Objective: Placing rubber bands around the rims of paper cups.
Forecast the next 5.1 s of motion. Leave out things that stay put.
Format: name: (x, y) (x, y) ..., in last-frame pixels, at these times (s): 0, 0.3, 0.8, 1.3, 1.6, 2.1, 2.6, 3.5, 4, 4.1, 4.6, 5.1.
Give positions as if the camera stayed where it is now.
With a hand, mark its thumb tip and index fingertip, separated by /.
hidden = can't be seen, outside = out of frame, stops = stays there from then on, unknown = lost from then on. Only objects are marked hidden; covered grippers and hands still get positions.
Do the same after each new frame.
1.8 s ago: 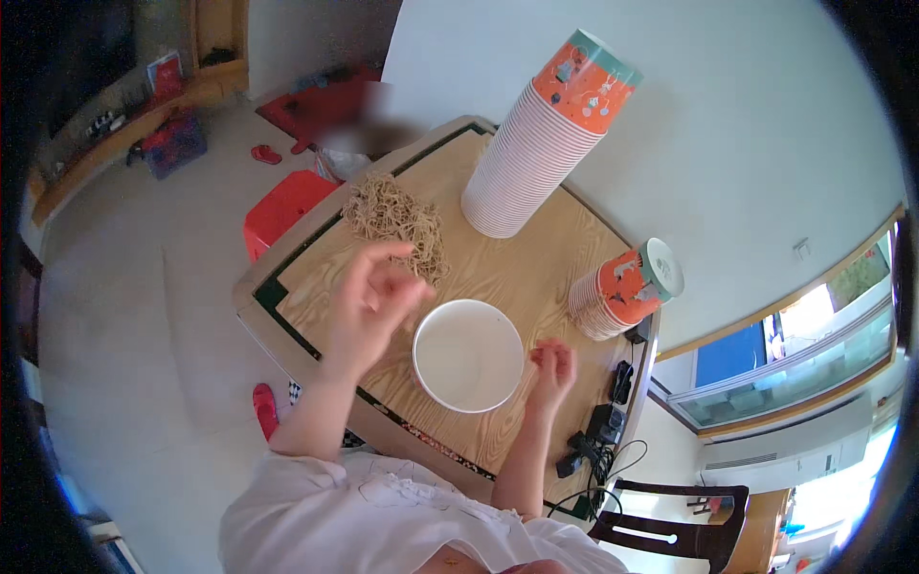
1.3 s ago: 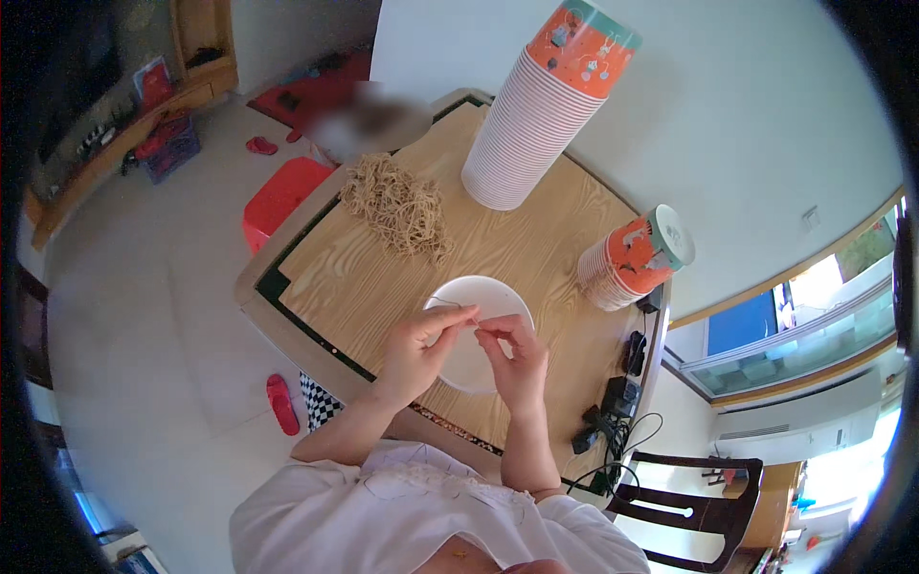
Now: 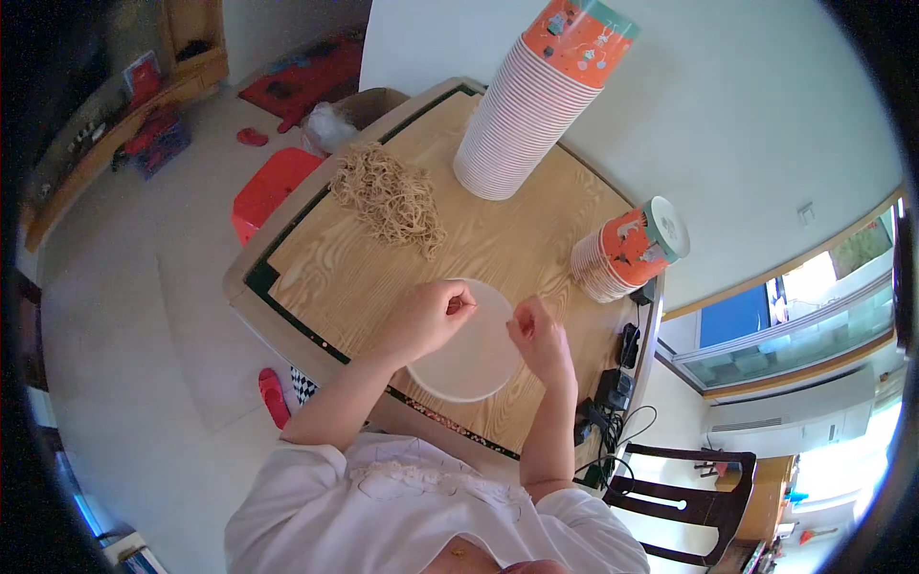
orange paper cup with white interior: (465, 343) (440, 371) stops
strand of tan twine: (484, 310) (485, 355) (487, 351) (476, 330) (482, 330) (479, 329) (492, 342) (495, 338) (494, 343) (493, 344) (476, 324) (475, 324)
left hand: (473, 311)/(465, 309) (466, 350)/(462, 349) (482, 355)/(478, 350) (471, 338)/(468, 336) (467, 340)/(462, 339) (469, 342)/(466, 340) (486, 349)/(484, 346) (487, 343)/(483, 338) (489, 347)/(484, 342) (487, 350)/(481, 343) (472, 338)/(465, 334) (469, 335)/(464, 334)
right hand: (510, 323)/(523, 314) (492, 370)/(506, 356) (494, 358)/(497, 355) (503, 332)/(500, 332) (497, 337)/(494, 328) (492, 340)/(483, 325) (498, 358)/(501, 340) (501, 342)/(500, 344) (502, 342)/(499, 350) (500, 342)/(499, 351) (492, 332)/(485, 324) (487, 337)/(481, 325)

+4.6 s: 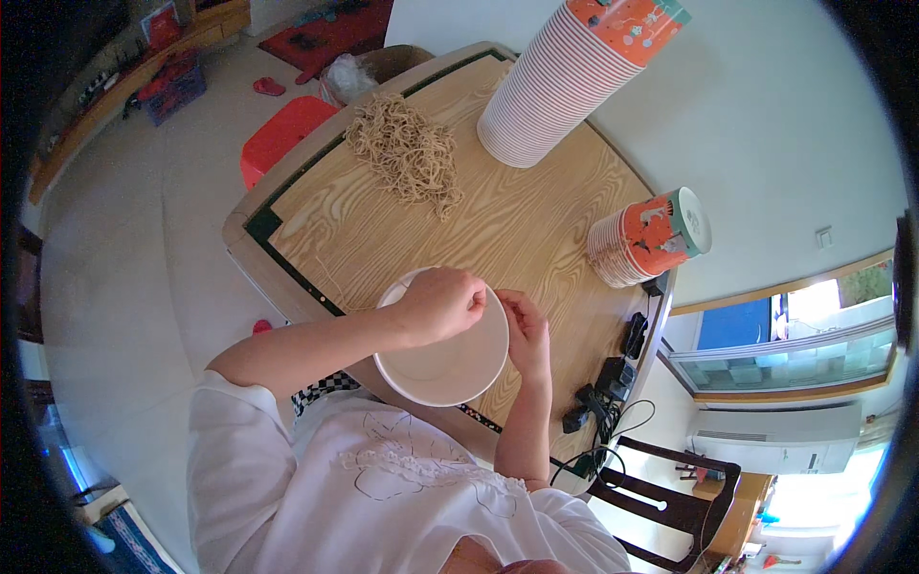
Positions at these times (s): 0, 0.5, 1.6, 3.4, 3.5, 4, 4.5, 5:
orange paper cup with white interior: (441, 340) (438, 340) (436, 342) (468, 393) (467, 394) (470, 397) stops
strand of tan twine: (487, 294) (486, 294) (485, 295) (492, 319) (492, 322) (487, 322) (492, 328) (483, 322)
left hand: (481, 309)/(474, 304) (479, 305)/(474, 303) (479, 310)/(472, 305) (495, 321)/(495, 324) (494, 322)/(493, 325) (488, 323)/(486, 324) (491, 327)/(488, 330) (473, 326)/(473, 326)
right hand: (502, 305)/(496, 296) (496, 310)/(491, 296) (495, 310)/(489, 297) (509, 297)/(503, 296) (507, 297)/(501, 298) (503, 307)/(498, 307) (509, 306)/(504, 322) (489, 312)/(489, 315)

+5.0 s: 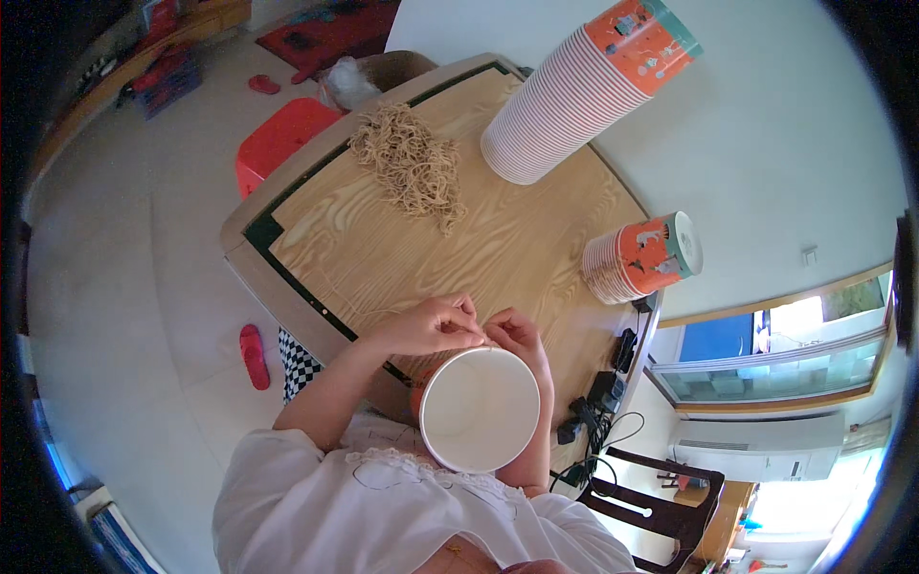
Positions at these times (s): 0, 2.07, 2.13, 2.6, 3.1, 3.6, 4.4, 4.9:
left hand: (479, 344)/(477, 343) (491, 338)/(495, 334) (492, 339)/(495, 335) (491, 337)/(490, 334) (481, 339)/(482, 335) (478, 327)/(480, 325) (471, 330)/(473, 325) (490, 339)/(493, 335)
right hand: (490, 329)/(489, 331) (504, 339)/(505, 334) (504, 339)/(506, 334) (503, 337)/(504, 329) (517, 338)/(494, 346) (518, 336)/(498, 337) (524, 337)/(497, 344) (499, 341)/(504, 331)

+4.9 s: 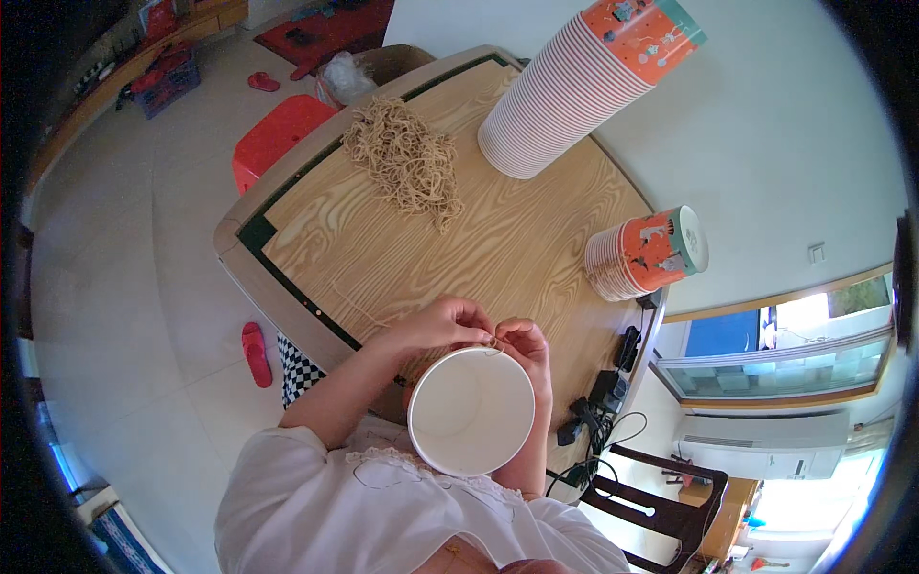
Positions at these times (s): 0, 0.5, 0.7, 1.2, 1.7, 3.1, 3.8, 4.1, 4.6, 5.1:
strand of tan twine: (491, 343) (493, 339) (490, 339) (485, 334) (487, 338) (496, 335) (488, 333) (492, 328) stops
left hand: (487, 340)/(490, 336) (489, 333)/(490, 331) (481, 341)/(482, 335) (481, 333)/(483, 327) (480, 339)/(485, 335) (491, 336)/(490, 333) (472, 330)/(473, 329) (483, 317)/(484, 318) (482, 326)/(487, 314) (489, 323)/(486, 326)

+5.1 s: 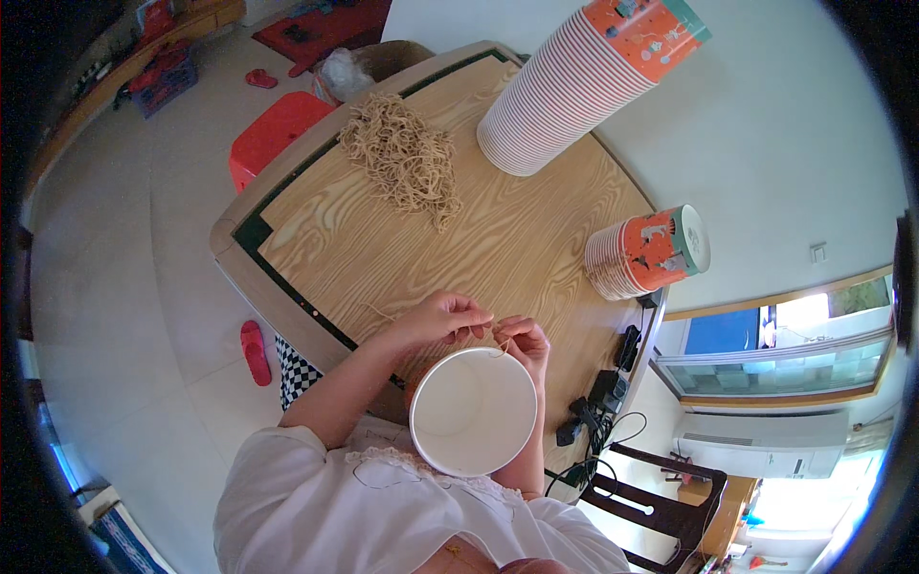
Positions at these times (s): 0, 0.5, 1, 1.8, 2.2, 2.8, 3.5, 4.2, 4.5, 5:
orange paper cup with white interior: (472, 410) (471, 411) (470, 413) (469, 412) (468, 413) (471, 417) (498, 303) (497, 355) (497, 355) (470, 349)
strand of tan twine: (497, 327) (494, 327) (492, 328) (485, 327) (483, 329) (484, 333) (466, 274) (487, 376) (477, 365) (440, 367)
left hand: (487, 323)/(485, 326) (482, 318)/(481, 318) (483, 324)/(484, 322) (479, 316)/(478, 317) (476, 311)/(472, 308) (474, 308)/(470, 308) (408, 268)/(436, 257) (498, 352)/(491, 344) (476, 339)/(469, 333) (449, 334)/(439, 329)
right hand: (498, 337)/(504, 334) (498, 336)/(504, 335) (490, 328)/(494, 320) (485, 342)/(489, 336) (488, 354)/(491, 348) (496, 363)/(496, 358) (554, 332)/(551, 326) (483, 368)/(508, 338) (526, 352)/(530, 344) (522, 369)/(525, 363)

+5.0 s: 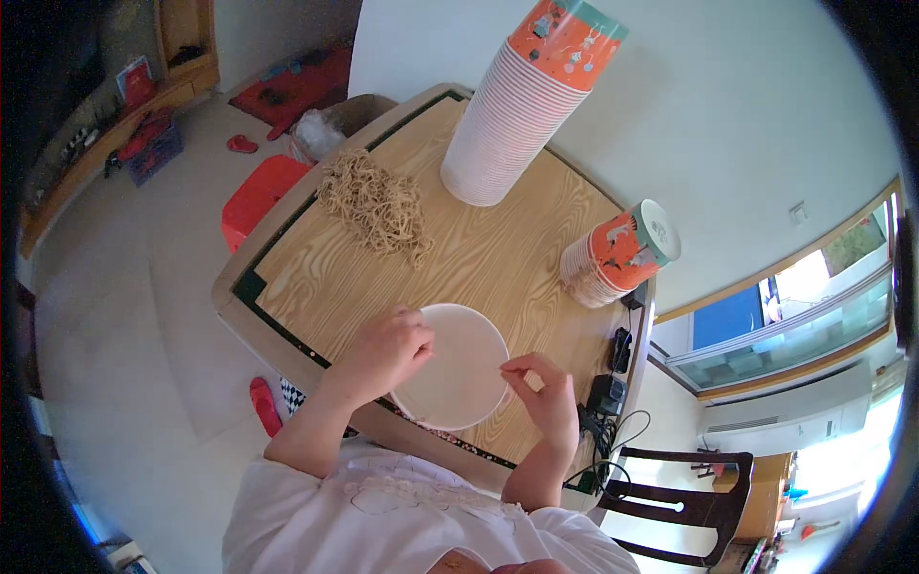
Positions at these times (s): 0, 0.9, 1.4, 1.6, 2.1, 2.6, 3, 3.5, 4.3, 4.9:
strand of tan twine: (425, 387) (416, 386) (433, 377) (432, 378) (444, 379) (432, 372) (441, 370) (432, 374) stops
left hand: (429, 356)/(419, 352) (469, 335)/(464, 329) (476, 335)/(473, 330) (476, 333)/(473, 327) (460, 325)/(459, 321) (458, 322)/(457, 319) (478, 330)/(474, 323) (468, 326)/(465, 321) (451, 321)/(449, 318) (450, 321)/(447, 317)
right hand: (503, 381)/(505, 374) (504, 333)/(505, 321) (491, 337)/(494, 327) (492, 332)/(492, 330) (491, 322)/(494, 320) (481, 328)/(486, 318) (487, 331)/(490, 324) (491, 319)/(491, 321) (482, 316)/(477, 311) (479, 319)/(473, 314)

